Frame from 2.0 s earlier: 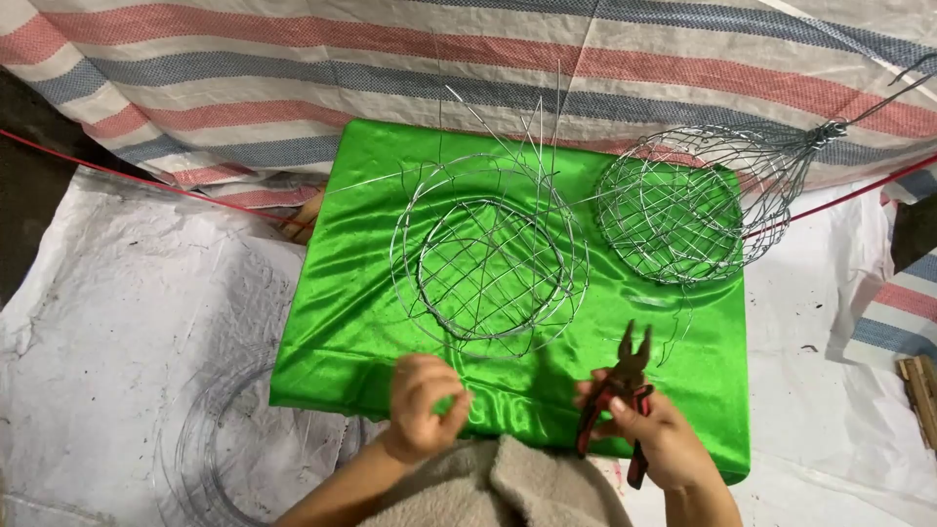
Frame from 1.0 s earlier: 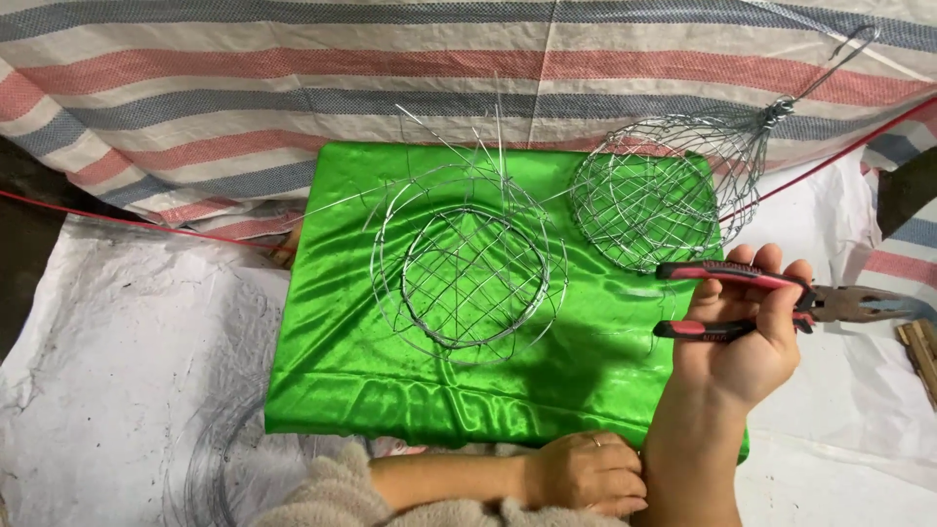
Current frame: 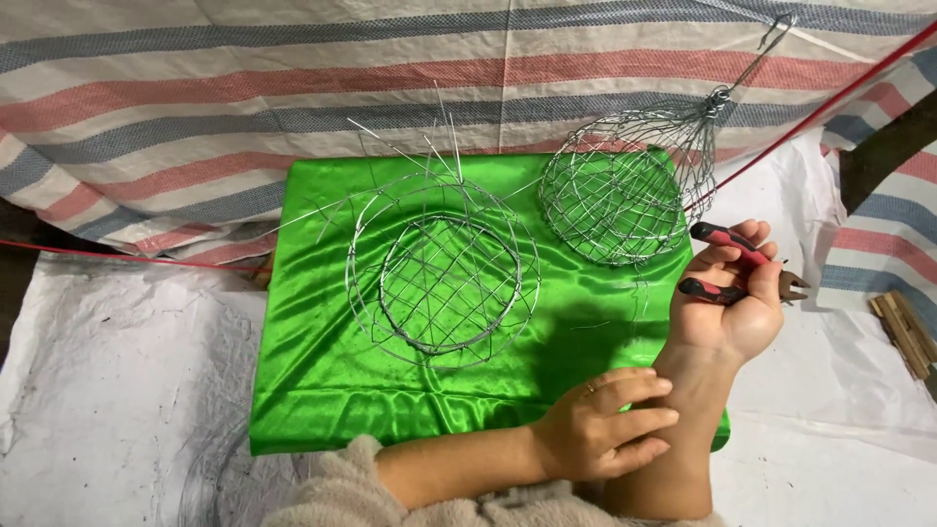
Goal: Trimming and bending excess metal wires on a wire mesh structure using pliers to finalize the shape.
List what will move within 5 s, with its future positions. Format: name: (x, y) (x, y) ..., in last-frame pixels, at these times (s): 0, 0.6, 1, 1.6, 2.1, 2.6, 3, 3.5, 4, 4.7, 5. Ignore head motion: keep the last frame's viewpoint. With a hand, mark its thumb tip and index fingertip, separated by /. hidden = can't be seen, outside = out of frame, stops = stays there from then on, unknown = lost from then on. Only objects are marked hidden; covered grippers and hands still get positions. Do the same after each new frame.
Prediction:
red and black pliers: (750, 274) (739, 278) (740, 278) (706, 296) (546, 387) (560, 356) (563, 355) (582, 364) (583, 361) (569, 407) (568, 396)
unfinished wire basket with loose ends: (445, 274) (445, 274) (445, 274) (445, 274) (445, 274) (416, 262) (450, 276) (477, 293) (478, 295) (486, 285) (498, 300)
left hand: (665, 443)/(670, 417) (649, 488)/(614, 473) (642, 478)/(627, 463) (558, 403)/(550, 405) (502, 318)/(485, 264) (429, 289)/(420, 249) (460, 319)/(442, 285) (495, 306)/(495, 286) (496, 304)/(494, 284) (497, 328)/(502, 277) (524, 357)/(526, 303)
right hand: (771, 261)/(771, 250) (764, 266)/(765, 256) (763, 269)/(762, 259) (691, 284)/(692, 266) (531, 402)/(515, 385) (548, 381)/(528, 349) (558, 379)/(551, 377) (573, 386)/(584, 387) (575, 380)/(584, 374) (563, 434)/(545, 434) (558, 414)/(540, 402)

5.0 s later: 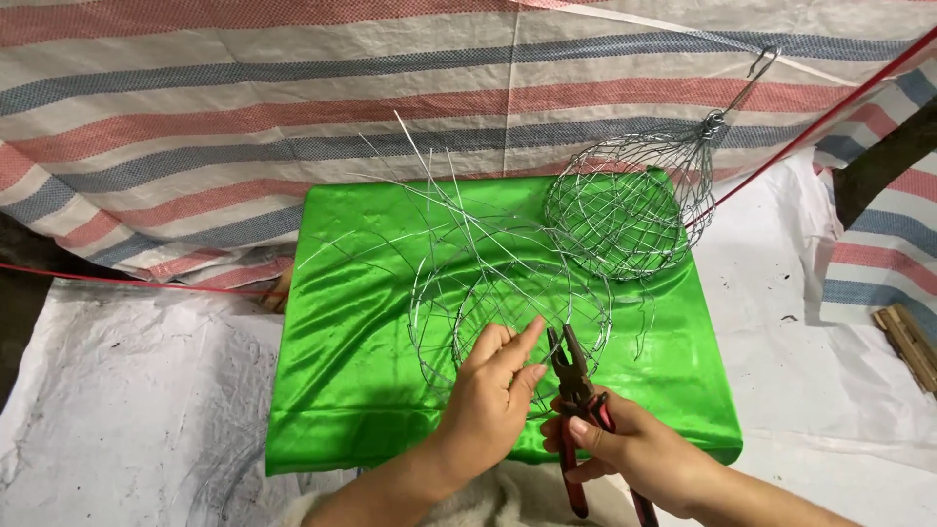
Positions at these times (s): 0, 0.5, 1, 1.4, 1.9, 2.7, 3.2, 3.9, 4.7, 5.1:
red and black pliers: (581, 407) (576, 413) (575, 417) (573, 419) (579, 427) (588, 452) (565, 424) (578, 451) (551, 423) (545, 432)
unfinished wire basket with loose ends: (509, 315) (511, 317) (511, 319) (510, 318) (510, 322) (486, 312) (489, 304) (483, 306) (481, 348) (474, 345)
left hand: (538, 368)/(538, 315) (542, 376)/(541, 322) (538, 380)/(538, 323) (540, 384)/(540, 328) (545, 395)/(549, 341) (493, 345)/(480, 291) (482, 338)/(464, 287) (479, 348)/(469, 299) (447, 406)/(434, 373) (466, 380)/(480, 381)
right hand: (572, 424)/(553, 414) (561, 422)/(549, 409) (561, 428)/(543, 409) (557, 426)/(541, 406) (553, 437)/(551, 427) (591, 485)/(549, 461) (555, 442)/(528, 422) (574, 484)/(545, 468) (539, 451)/(502, 414) (528, 460)/(494, 407)

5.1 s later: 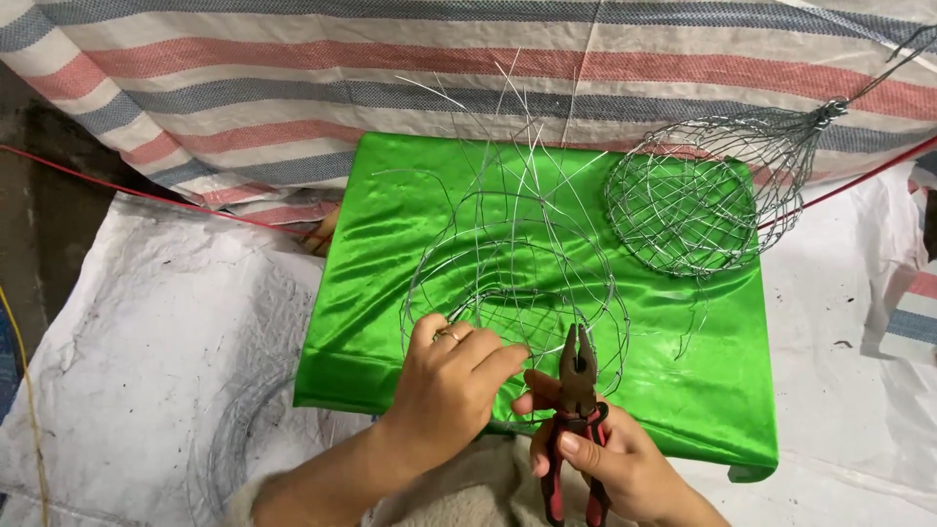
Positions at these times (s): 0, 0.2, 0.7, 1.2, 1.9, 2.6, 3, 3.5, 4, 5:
red and black pliers: (580, 416) (583, 408) (615, 432) (604, 440) (605, 427) (604, 415) (601, 434) (592, 439) (592, 433) (605, 435)
left hand: (506, 349)/(519, 353) (496, 352)/(528, 352) (511, 363)/(523, 344) (518, 355)/(505, 361) (533, 352)/(518, 364) (533, 349)/(513, 362) (533, 343)/(512, 351) (531, 347)/(528, 336) (541, 413)/(503, 375) (535, 408)/(489, 370)
right hand: (559, 441)/(527, 381) (567, 433)/(536, 376) (603, 462)/(575, 418) (592, 472)/(575, 461) (593, 454)/(596, 433) (598, 444)/(613, 431) (593, 471)/(576, 460) (588, 467)/(558, 446) (592, 430)/(558, 432) (602, 470)/(582, 449)

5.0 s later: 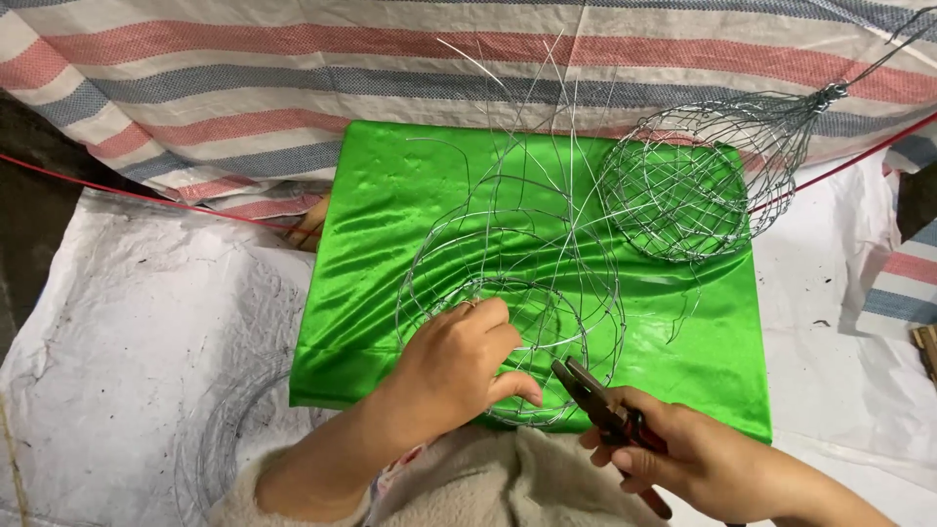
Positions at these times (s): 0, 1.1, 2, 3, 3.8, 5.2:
red and black pliers: (615, 422) (611, 391) (633, 416) (683, 447) (665, 376) (672, 384)
unfinished wire basket with loose ends: (511, 312) (517, 308) (516, 289) (544, 319) (529, 333) (541, 284)
left hand: (543, 398)/(496, 362) (561, 398)/(515, 357) (559, 352)/(512, 323) (527, 346)/(535, 315) (445, 310)/(428, 268) (410, 296)/(427, 221)
right hand: (613, 457)/(592, 436) (612, 418)/(608, 396) (625, 444)/(611, 440) (656, 469)/(634, 425) (648, 386)/(651, 343) (618, 294)/(590, 273)

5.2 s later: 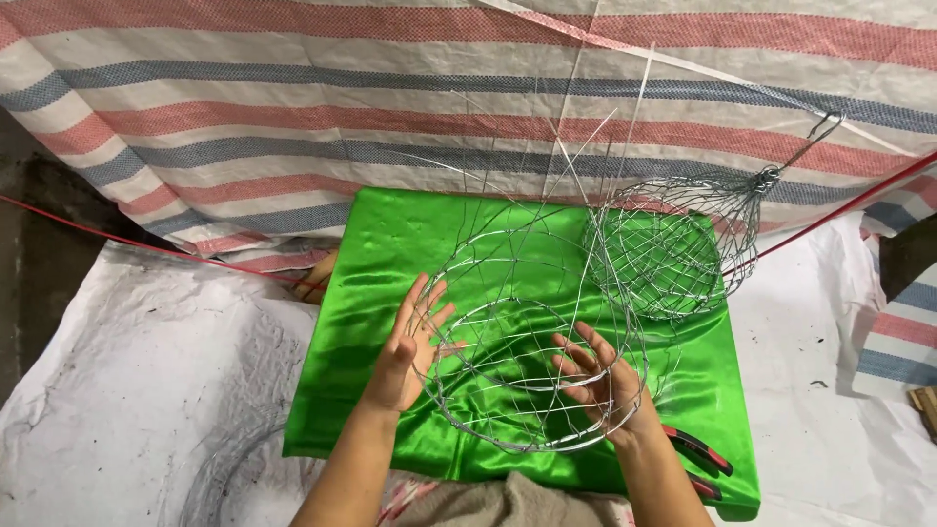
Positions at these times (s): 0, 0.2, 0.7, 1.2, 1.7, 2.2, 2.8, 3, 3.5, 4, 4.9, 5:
left hand: (404, 345)/(424, 277) (432, 338)/(429, 285) (423, 374)/(426, 312) (445, 314)/(456, 270) (425, 284)/(444, 250) (431, 322)/(434, 314) (539, 355)/(545, 310) (540, 350)/(549, 341) (542, 369)/(545, 356) (537, 385)/(527, 384) (440, 345)/(450, 335) (420, 310)/(426, 279)
right hand: (599, 348)/(576, 328) (623, 360)/(607, 330) (603, 350)/(614, 312) (624, 349)/(616, 302) (606, 374)/(632, 318) (587, 385)/(602, 352) (568, 335)/(593, 302) (569, 329)/(600, 290) (568, 359)/(578, 337) (568, 362)/(575, 351) (648, 356)/(644, 323) (635, 357)/(632, 321)

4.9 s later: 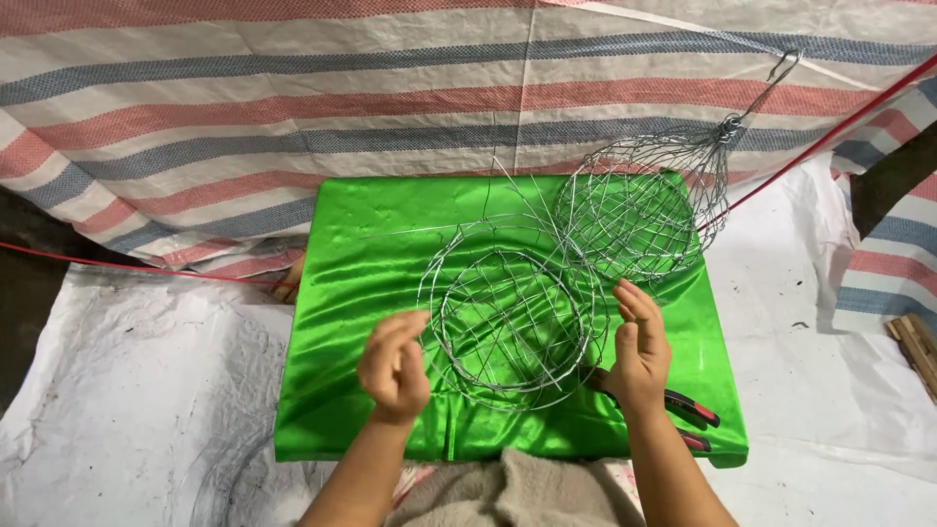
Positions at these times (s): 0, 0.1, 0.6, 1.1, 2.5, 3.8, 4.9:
unfinished wire basket with loose ends: (511, 313) (511, 313) (515, 320) (541, 341) (532, 347) (536, 343) (539, 299)
left hand: (415, 337)/(425, 326) (391, 304)/(394, 271) (426, 276)/(441, 249) (423, 278)/(424, 258) (442, 284)/(436, 299) (436, 289)/(438, 287) (394, 275)/(433, 269)
right hand: (627, 323)/(620, 291) (614, 325)/(609, 290) (616, 317)/(612, 280) (659, 290)/(633, 291) (667, 281)/(642, 261) (645, 268)/(640, 255) (647, 241)/(634, 243)

